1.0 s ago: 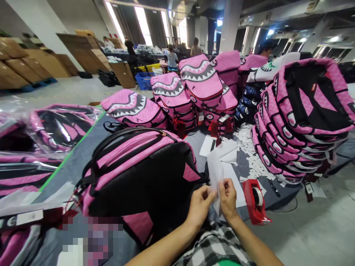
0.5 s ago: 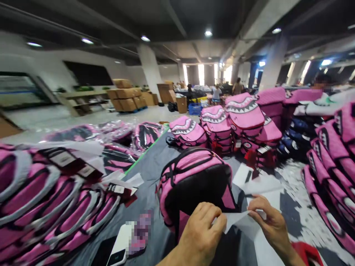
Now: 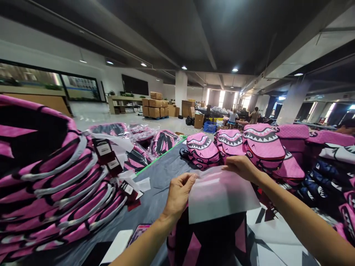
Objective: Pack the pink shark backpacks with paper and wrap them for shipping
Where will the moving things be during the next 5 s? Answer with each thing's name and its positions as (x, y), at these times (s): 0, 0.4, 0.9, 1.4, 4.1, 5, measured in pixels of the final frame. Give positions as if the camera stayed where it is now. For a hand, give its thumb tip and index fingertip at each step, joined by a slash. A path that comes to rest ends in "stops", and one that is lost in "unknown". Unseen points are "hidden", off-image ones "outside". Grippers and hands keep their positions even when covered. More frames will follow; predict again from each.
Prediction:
pink and black shark backpack: (210, 233) (210, 233) (210, 233) (214, 224) outside (225, 248)
white tissue paper sheet: (221, 194) (213, 186) (214, 199) (226, 215) outside (231, 212)
left hand: (199, 175)/(198, 183) (195, 170)/(188, 182) (197, 182)/(191, 195) (224, 189)/(222, 193) unknown
right hand: (222, 169)/(230, 172) (210, 162)/(218, 165) (218, 180)/(214, 177) (225, 201)/(217, 191) outside (256, 237)/(245, 214)

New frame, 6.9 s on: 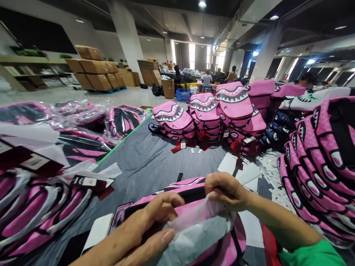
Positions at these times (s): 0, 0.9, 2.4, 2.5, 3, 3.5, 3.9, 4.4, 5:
pink and black shark backpack: (186, 225) (167, 242) (172, 208) (170, 203) (186, 191) (191, 196) (185, 202) (185, 197) (180, 212)
white tissue paper sheet: (197, 231) (189, 218) (176, 209) (177, 190) (192, 159) (198, 160) (193, 157) (200, 153) (179, 187)
left hand: (168, 231)/(177, 216) (190, 199)/(182, 203) unknown
right hand: (210, 198)/(209, 197) (229, 257)/(225, 212) (211, 204)/(213, 212) (212, 190)/(211, 196) (209, 171)/(212, 172) (203, 168)/(199, 160) (199, 156)/(194, 155) (203, 167)/(197, 141) (205, 160)/(197, 157)

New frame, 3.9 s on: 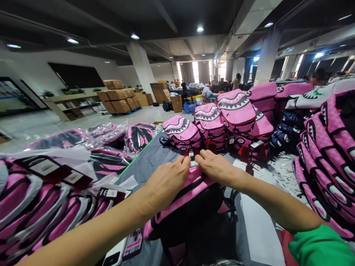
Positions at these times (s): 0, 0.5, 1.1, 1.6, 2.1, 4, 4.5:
pink and black shark backpack: (187, 207) (187, 202) (181, 215) (184, 215) (184, 212) hidden hidden
white tissue paper sheet: (194, 164) (199, 160) (180, 191) (188, 192) (186, 192) hidden hidden
left hand: (176, 168)/(185, 168) (189, 161)/(191, 157) (192, 149)/(199, 173) (201, 177)/(201, 188) (170, 220)/(179, 191) unknown
right hand: (199, 163)/(196, 162) (203, 173)/(196, 149) (202, 166)/(195, 164) (209, 166)/(198, 164) (207, 165)/(197, 161) outside unknown

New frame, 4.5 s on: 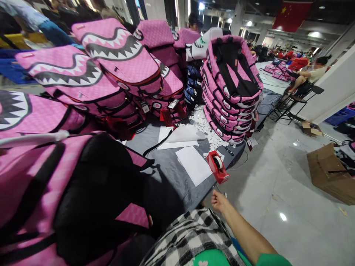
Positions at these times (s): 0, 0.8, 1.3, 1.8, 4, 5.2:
pink and black shark backpack: hidden (54, 265) (57, 262) (59, 264) (38, 193) (38, 193)
white tissue paper sheet: hidden (11, 210) (28, 210) (26, 202) outside outside
white tissue paper sheet: hidden hidden hidden hidden (193, 164) (149, 201)

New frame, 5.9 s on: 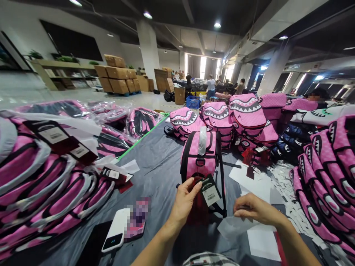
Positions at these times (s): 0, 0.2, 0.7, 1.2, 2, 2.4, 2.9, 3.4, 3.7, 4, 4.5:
white tissue paper sheet: (236, 228) (231, 226) (202, 197) (207, 185) (201, 178) (200, 179) (201, 180) (200, 181) (199, 181) (201, 177) (209, 181)
left hand: (203, 183)/(202, 182) (194, 177)/(197, 176) (199, 188)/(200, 188) (191, 157)/(192, 164) (189, 146)/(187, 153) (193, 153)/(187, 160) (187, 154)/(186, 157) (189, 155)/(191, 157) (189, 157)/(192, 156) (187, 156)/(186, 154) (202, 153)/(199, 159)
right hand: (233, 211)/(238, 218) (220, 206)/(224, 213) (209, 162)/(210, 164) (208, 162)/(211, 167) (195, 150)/(203, 153) (194, 153)/(190, 157) (199, 156)/(189, 156) (195, 157)/(190, 155) (194, 153)/(183, 149) (194, 153)/(195, 156) (202, 156)/(201, 160)

